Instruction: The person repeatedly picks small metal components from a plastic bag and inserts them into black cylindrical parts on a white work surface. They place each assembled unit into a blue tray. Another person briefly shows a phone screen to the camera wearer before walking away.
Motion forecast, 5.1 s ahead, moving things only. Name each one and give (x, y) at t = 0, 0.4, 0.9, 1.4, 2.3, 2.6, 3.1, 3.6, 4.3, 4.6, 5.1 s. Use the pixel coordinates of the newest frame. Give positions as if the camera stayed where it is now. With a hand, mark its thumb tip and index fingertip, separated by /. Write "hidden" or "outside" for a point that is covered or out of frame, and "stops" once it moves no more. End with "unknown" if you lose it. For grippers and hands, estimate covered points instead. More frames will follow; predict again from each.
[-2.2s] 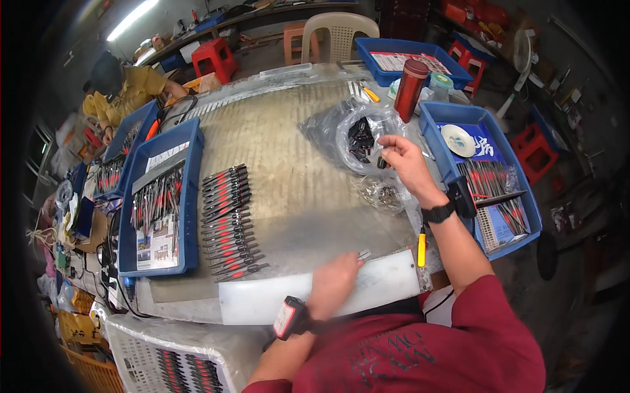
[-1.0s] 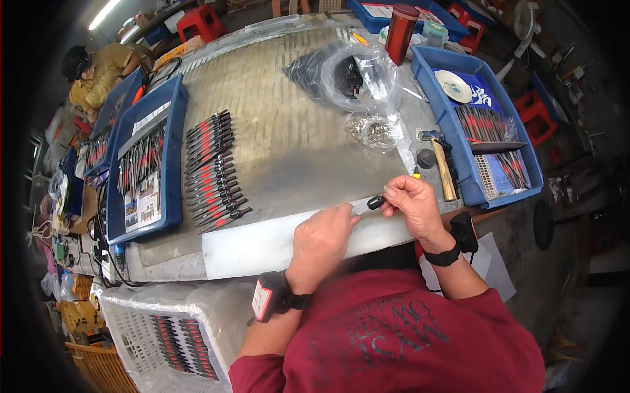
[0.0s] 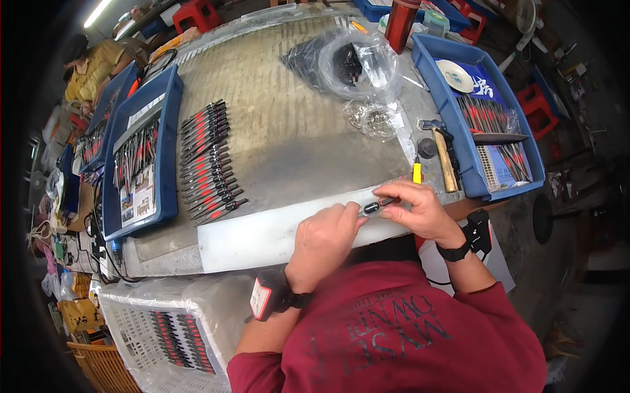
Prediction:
red and grey metal compass body: (361, 211) (363, 219) (366, 218) (365, 217) (367, 217) (366, 216) (356, 203) stops
black plastic compass cap: (372, 207) (374, 217) (376, 215) (375, 215) (376, 216) (376, 215) (365, 201) stops
left hand: (361, 220)/(350, 217) (366, 227)/(353, 223) (367, 226)/(360, 215) (367, 225)/(360, 217) (367, 225)/(360, 218) (367, 223)/(360, 218) (354, 213)/(352, 200) (354, 208)/(346, 203) stops
right hand: (382, 209)/(378, 192) (382, 221)/(378, 209) (383, 220)/(381, 208) (382, 221)/(379, 207) (384, 219)/(382, 209) (384, 216)/(381, 207) (392, 198)/(386, 184) (391, 130)/(391, 126) (384, 126)/(385, 130) (385, 125)/(385, 127) (379, 186)/(381, 184)

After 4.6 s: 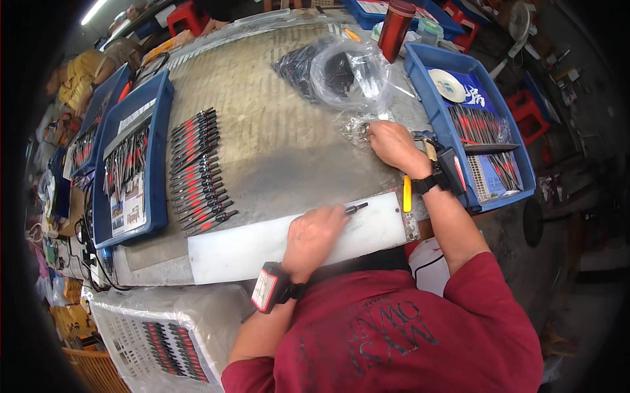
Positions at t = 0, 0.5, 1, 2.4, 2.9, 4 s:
small silver screw: hidden (365, 200) hidden hidden (344, 210) hidden
right hand: (375, 135)/(375, 137) (369, 198)/(372, 196) (360, 206)/(362, 203) (351, 207)/(353, 207) (362, 197)/(361, 194) (382, 134)/(382, 136)

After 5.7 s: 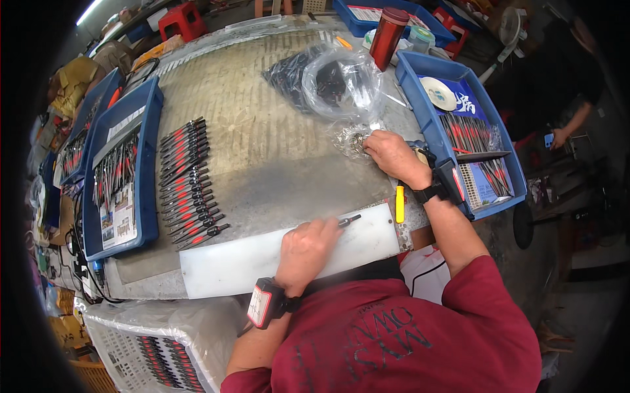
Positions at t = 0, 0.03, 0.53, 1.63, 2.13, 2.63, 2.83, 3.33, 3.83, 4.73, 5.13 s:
right hand: (369, 149)/(368, 147) (369, 149)/(368, 147) (375, 147)/(374, 149) (356, 220)/(359, 216) (355, 220)/(359, 214) (353, 221)/(357, 214) (357, 220)/(362, 213) (348, 221)/(346, 220) (349, 218)/(342, 222) stops

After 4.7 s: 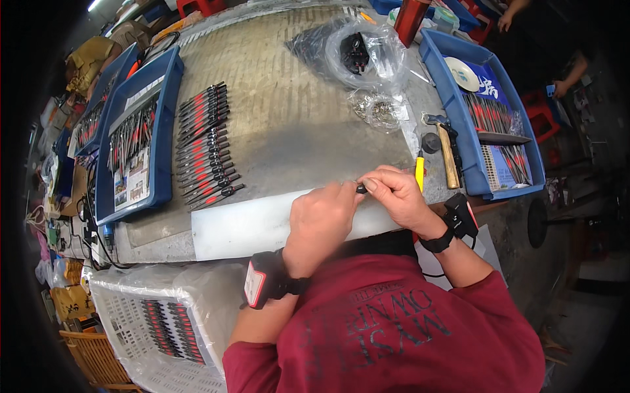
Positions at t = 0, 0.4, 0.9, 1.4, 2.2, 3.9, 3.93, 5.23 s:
red and grey metal compass body: (356, 190) (356, 190) (354, 192) (361, 192) (363, 202) (359, 209) (359, 208) hidden
black plastic compass cap: (361, 189) (363, 187) (360, 191) (366, 190) (368, 201) (366, 206) (366, 206) hidden
small silver nut: hidden (362, 186) (365, 188) (367, 190) (368, 200) (367, 205) (367, 205) hidden
left hand: (355, 201)/(350, 191) (358, 199)/(348, 192) (356, 203)/(345, 198) (359, 194)/(350, 191) (365, 195)/(347, 205) (360, 198)/(347, 207) (360, 198)/(346, 207) (368, 212)/(348, 216)
right hand: (367, 182)/(359, 181) (367, 179)/(360, 184) (364, 186)/(360, 185) (371, 187)/(361, 185) (368, 208)/(366, 197) (371, 214)/(370, 201) (371, 214)/(370, 201) (370, 218)/(369, 209)

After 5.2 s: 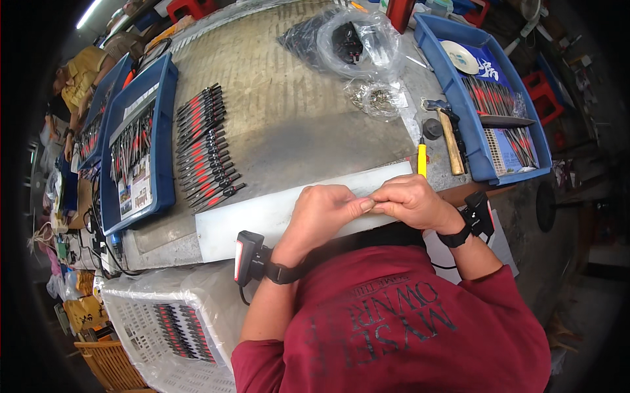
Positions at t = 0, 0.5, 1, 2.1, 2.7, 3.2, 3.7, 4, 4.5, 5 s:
red and grey metal compass body: hidden hidden (365, 200) (367, 199) (366, 198) (361, 197) (359, 195) (368, 176) (229, 132) (211, 135)
black plastic compass cap: hidden hidden (369, 198) (372, 197) (370, 196) (367, 195) (379, 192) (377, 172) (236, 122) (223, 128)
left hand: (370, 204)/(352, 209) (373, 207)/(352, 211) (364, 192)/(349, 202) (369, 193)/(351, 201) (367, 188)/(351, 199) (363, 185)/(347, 201) (372, 194)/(350, 200) (356, 180)/(341, 184) (225, 137)/(217, 128) (205, 140)/(201, 132)
right hand: (373, 209)/(372, 200) (375, 211)/(373, 202) (374, 204)/(371, 193) (372, 203)/(372, 194) (372, 201)/(373, 192) (372, 201)/(371, 189) (375, 201)/(373, 192) (378, 189)/(374, 170) (378, 187)/(373, 176) (377, 186)/(373, 179)

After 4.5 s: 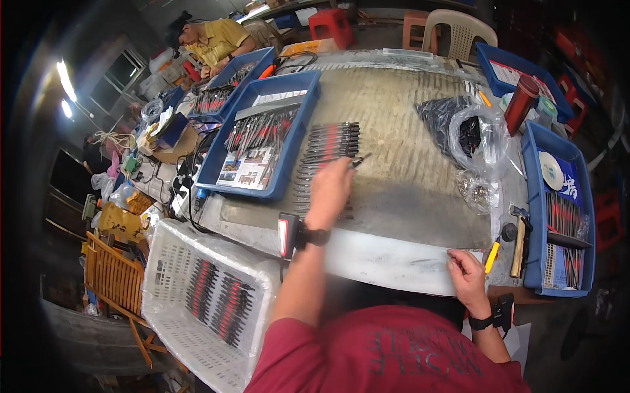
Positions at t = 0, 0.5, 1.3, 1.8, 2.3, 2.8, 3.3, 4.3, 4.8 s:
red and grey metal compass body: (349, 166) (330, 160) (334, 157) (332, 159) (332, 159) (332, 159) hidden hidden hidden
black plastic compass cap: (359, 161) (343, 160) (344, 158) (348, 159) (348, 159) (348, 159) hidden hidden hidden
red and grey compass leg: hidden hidden hidden hidden hidden hidden (353, 107) (456, 244) (438, 227)
left hand: (352, 172)/(349, 161) (330, 163)/(329, 156) (334, 164)/(335, 156) (316, 135)/(311, 130) (265, 161)/(265, 161) (263, 165)/(262, 166) (329, 116)/(329, 111) (457, 241)/(455, 228) (436, 221)/(436, 216)
right hand: (451, 264)/(451, 254) (451, 263)/(450, 256) (452, 263)/(451, 255) (454, 262)/(453, 254) (455, 262)/(455, 254) (456, 261)/(455, 253) (451, 261)/(451, 254) (460, 262)/(462, 257) (560, 249)/(562, 243)

